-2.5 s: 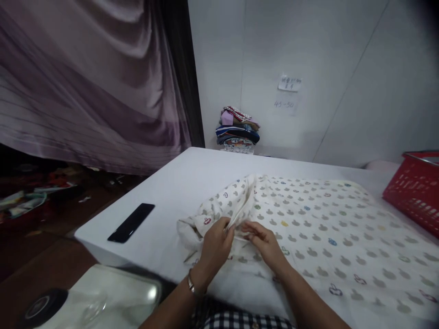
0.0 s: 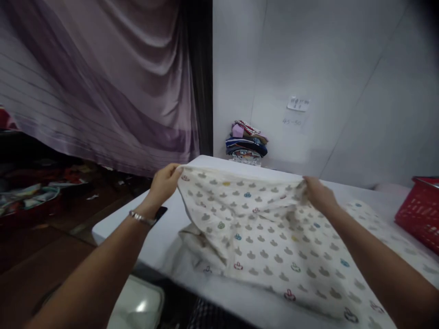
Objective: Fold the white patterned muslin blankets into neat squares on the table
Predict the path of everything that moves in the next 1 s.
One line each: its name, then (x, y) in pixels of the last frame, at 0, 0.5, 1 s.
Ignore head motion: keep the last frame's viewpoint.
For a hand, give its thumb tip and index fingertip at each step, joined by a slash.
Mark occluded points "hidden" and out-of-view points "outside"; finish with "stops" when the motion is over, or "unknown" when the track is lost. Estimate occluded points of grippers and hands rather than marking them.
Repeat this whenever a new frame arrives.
white patterned muslin blanket: (281, 238) (280, 230) (300, 257)
left hand: (183, 168)/(184, 169) (188, 150)/(185, 153) (221, 172)/(215, 179)
right hand: (308, 187)/(303, 178) (332, 179)/(322, 171) (304, 204)/(294, 205)

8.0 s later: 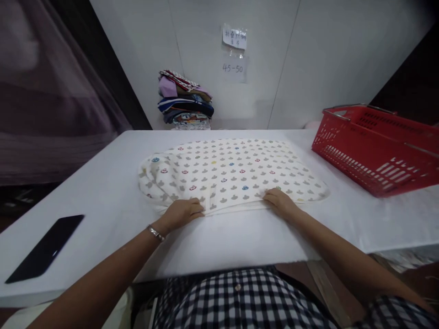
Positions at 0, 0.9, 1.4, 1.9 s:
white patterned muslin blanket: (230, 174) (229, 177) (227, 178) (213, 175)
left hand: (204, 213)/(202, 213) (197, 220)/(193, 224) (198, 222)/(196, 221) (192, 220)/(197, 215)
right hand: (266, 200)/(263, 203) (271, 211)/(267, 213) (271, 215)/(266, 214) (299, 201)/(296, 203)

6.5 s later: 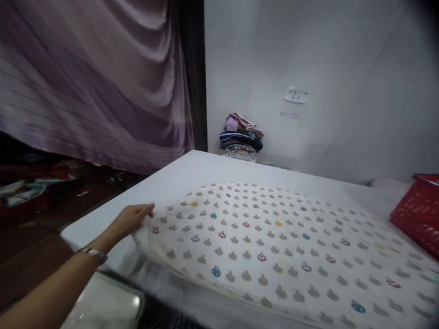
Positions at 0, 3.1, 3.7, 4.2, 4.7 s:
white patterned muslin blanket: (281, 247) (253, 221) (237, 222) (228, 225) (219, 220)
left hand: (148, 202)/(144, 215) (187, 188)/(182, 187) (203, 205)/(206, 201) (204, 201)/(205, 207) (192, 185)/(198, 181)

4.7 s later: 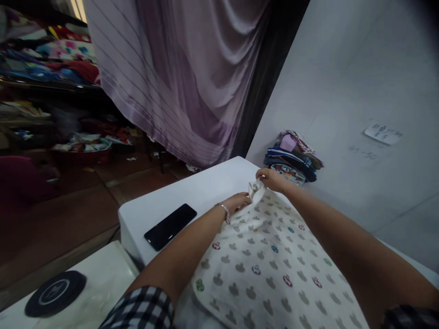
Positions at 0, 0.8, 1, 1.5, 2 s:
white patterned muslin blanket: (281, 270) (267, 254) (276, 258) (278, 262) (274, 260)
left hand: (251, 204)/(255, 200) (228, 190)/(225, 191) (225, 203)/(223, 201) (214, 220)/(212, 219) (206, 219)/(207, 219)
right hand: (263, 181)/(257, 180) (251, 183)/(250, 181) (246, 202)/(244, 201) (230, 202)/(227, 197) (224, 197)/(222, 197)

